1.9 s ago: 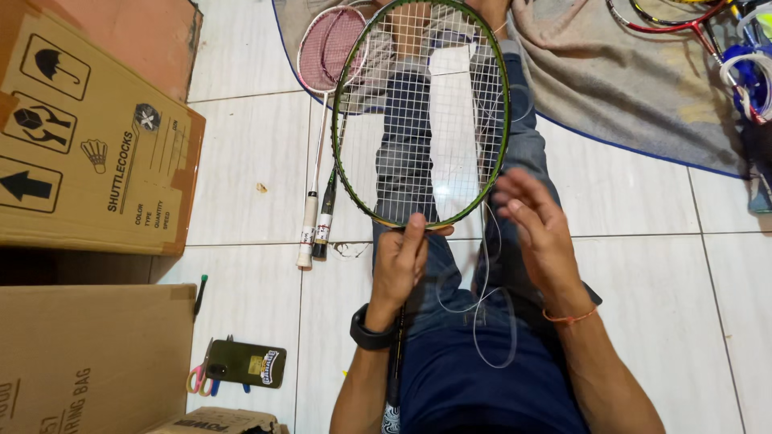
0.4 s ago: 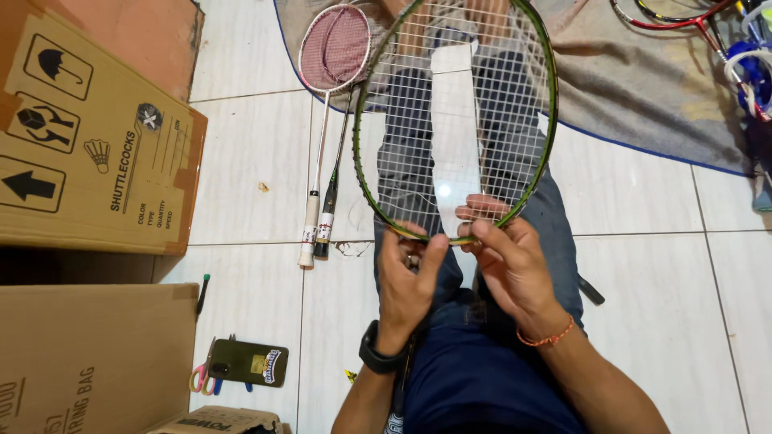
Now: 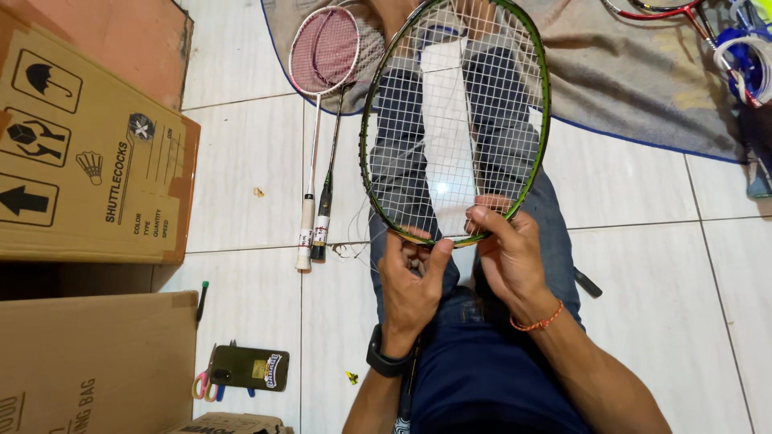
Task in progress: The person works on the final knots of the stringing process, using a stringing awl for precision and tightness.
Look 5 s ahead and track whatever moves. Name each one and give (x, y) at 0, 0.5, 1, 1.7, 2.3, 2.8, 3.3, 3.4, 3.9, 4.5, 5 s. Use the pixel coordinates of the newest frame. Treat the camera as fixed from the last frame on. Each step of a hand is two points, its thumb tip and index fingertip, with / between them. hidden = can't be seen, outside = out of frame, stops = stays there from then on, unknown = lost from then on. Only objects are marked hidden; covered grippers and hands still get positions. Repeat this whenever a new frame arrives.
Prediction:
green and black badminton racket: (455, 121) (419, 121) (444, 118) (424, 119) (430, 123) (338, 123) (405, 121) (365, 119) (320, 123) (316, 122) (405, 120)
loose white racket string: (392, 229) (375, 229) (396, 222) (409, 218) (469, 222) (434, 205) (501, 211) (485, 213) (479, 200) (505, 223) (476, 216)
left hand: (448, 241)/(427, 236) (420, 238)/(404, 239) (429, 241)/(415, 239) (412, 239)/(404, 237) (414, 237)/(435, 240) (348, 231)/(371, 227) (401, 233)/(419, 233) (363, 236)/(384, 232) (345, 237)/(363, 236) (342, 233)/(364, 232) (413, 236)/(420, 234)
right hand: (477, 210)/(476, 201) (500, 202)/(489, 207) (525, 212)/(517, 217) (517, 224)/(500, 218) (498, 226)/(495, 219) (588, 218)/(586, 234) (545, 211)/(538, 230) (527, 220)/(526, 234) (533, 189)/(528, 186) (581, 179)/(567, 186) (475, 213)/(467, 211)

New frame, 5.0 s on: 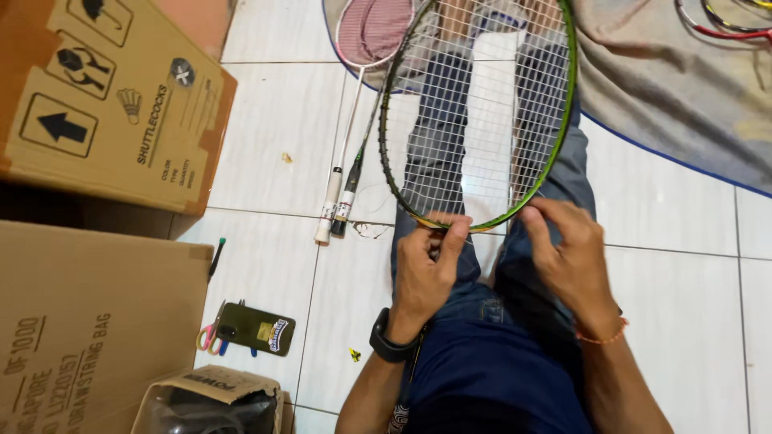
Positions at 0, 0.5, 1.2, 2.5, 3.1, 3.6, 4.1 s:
green and black badminton racket: (478, 99) (464, 103) (479, 101) (518, 114) (518, 115) (499, 107) (352, 96)
loose white racket string: (531, 211) (518, 230) (559, 267) (559, 293) (567, 286) (571, 277) hidden
left hand: (464, 221)/(469, 220) (429, 210)/(375, 171) (425, 208)/(373, 171) (448, 215)/(420, 180) (449, 215)/(414, 178) (438, 213)/(387, 174) (345, 208)/(290, 190)
right hand: (527, 209)/(519, 205) (524, 227)/(507, 217) (546, 205)/(546, 195) (566, 218)/(565, 213) (574, 217)/(574, 211) (656, 227)/(642, 231) unknown

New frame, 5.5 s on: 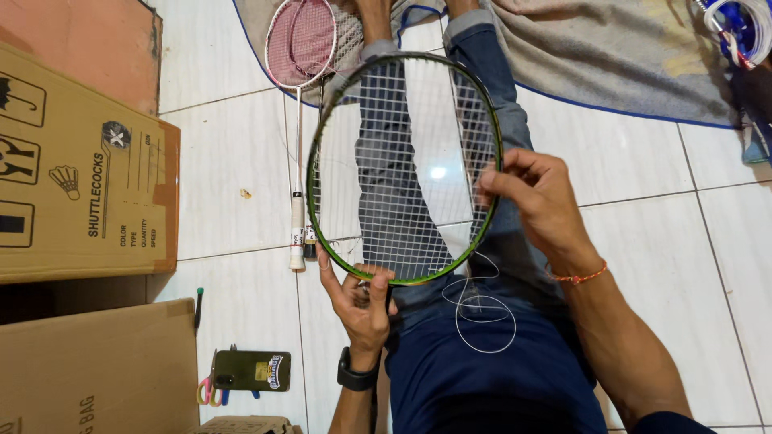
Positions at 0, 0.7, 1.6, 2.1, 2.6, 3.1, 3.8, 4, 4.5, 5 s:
green and black badminton racket: (404, 169) (383, 137) (261, 114) (309, 113) (302, 112) (361, 113) (368, 120) (361, 121) (403, 131) (446, 128)
loose white racket string: (480, 307) (490, 285) (491, 199) (507, 203) (495, 213) (469, 258) (461, 259) (449, 264) (451, 309) (454, 321)
left hand: (378, 275)/(318, 247) (368, 251)/(308, 228) (283, 235)/(229, 224) (339, 224)/(363, 220) (339, 222)/(360, 212) (377, 227)/(397, 215) (383, 236)/(408, 226) (379, 237)/(406, 228) (391, 254)/(423, 251) (414, 241)/(445, 248)
right hand: (477, 179)/(478, 177) (474, 209)/(466, 222) (626, 171)/(631, 203) (608, 142)/(588, 167) (575, 150)/(566, 132) (468, 190)/(469, 225) (482, 204)/(476, 237) (484, 203)/(466, 199) (504, 246)/(483, 228) (470, 257)/(478, 237)

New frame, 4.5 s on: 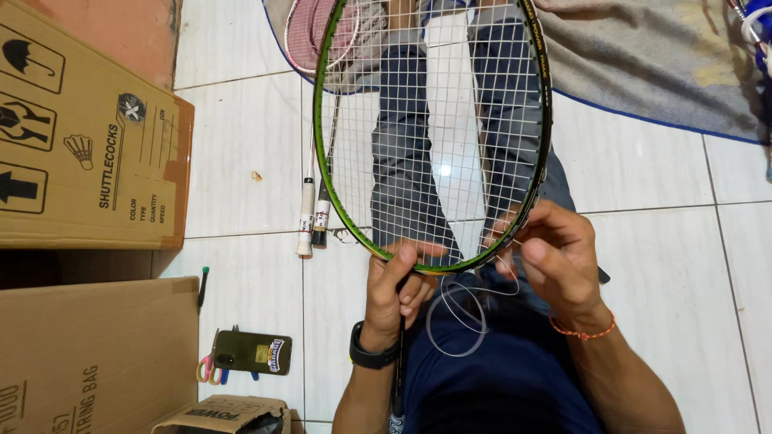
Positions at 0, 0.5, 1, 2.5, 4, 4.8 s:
green and black badminton racket: (432, 123) (476, 123) (490, 125) (416, 116) (418, 102) (487, 118)
loose white racket string: (468, 307) (471, 319) (473, 331) (469, 314) hidden (367, 214)
left hand: (410, 248)/(442, 247) (433, 236)/(464, 245) (443, 230)/(460, 274) (408, 241)/(426, 246) (415, 249)/(388, 194) (458, 241)/(397, 203)
right hand: (529, 248)/(508, 228) (494, 257)/(502, 237) (495, 261)/(508, 241) (502, 240)/(507, 244) (493, 227)/(472, 186) (470, 210)/(460, 197)

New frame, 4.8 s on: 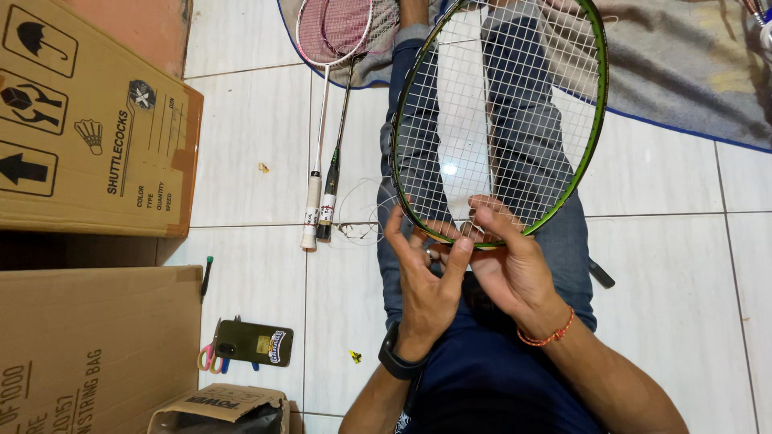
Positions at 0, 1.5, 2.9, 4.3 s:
green and black badminton racket: (498, 118) (511, 118) (413, 114) (412, 117)
loose white racket string: (374, 211) (389, 210) (447, 227) (468, 230)
left hand: (464, 241)/(405, 201) (456, 235)/(435, 205) (433, 230)/(447, 231) (435, 234)/(444, 229)
right hand: (477, 210)/(468, 196) (467, 218)/(461, 219) (491, 232)/(489, 228) (505, 227)/(497, 231)

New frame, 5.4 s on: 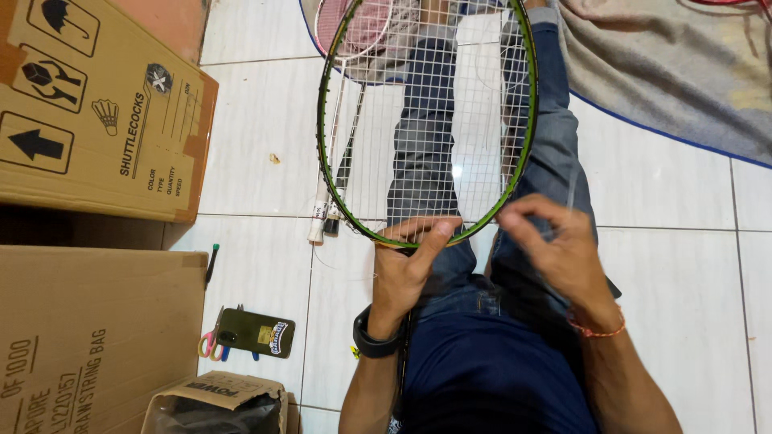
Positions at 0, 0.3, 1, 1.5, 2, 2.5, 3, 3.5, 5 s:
green and black badminton racket: (427, 108) (414, 103) (417, 108) (439, 113) (440, 114) (430, 117) (447, 116) (450, 113) (467, 122)
loose white racket string: (489, 219) (527, 212) (544, 287) (480, 289) (481, 292) (478, 274) (494, 303) (506, 303) (505, 270)
left hand: (448, 222)/(459, 218) (431, 219)/(443, 217) (439, 218)/(449, 212) (395, 220)/(355, 188) (384, 222)/(343, 196) (404, 223)/(369, 208) (398, 221)/(350, 195) (394, 220)/(346, 190) (428, 230)/(375, 201)
right hand: (512, 210)/(504, 215) (588, 201)/(580, 211) (621, 278)/(606, 228) (495, 214)/(488, 211) (517, 220)/(501, 231) (510, 209)/(493, 215) (544, 203)/(540, 227) (605, 197)/(610, 219) (516, 222)/(525, 247)

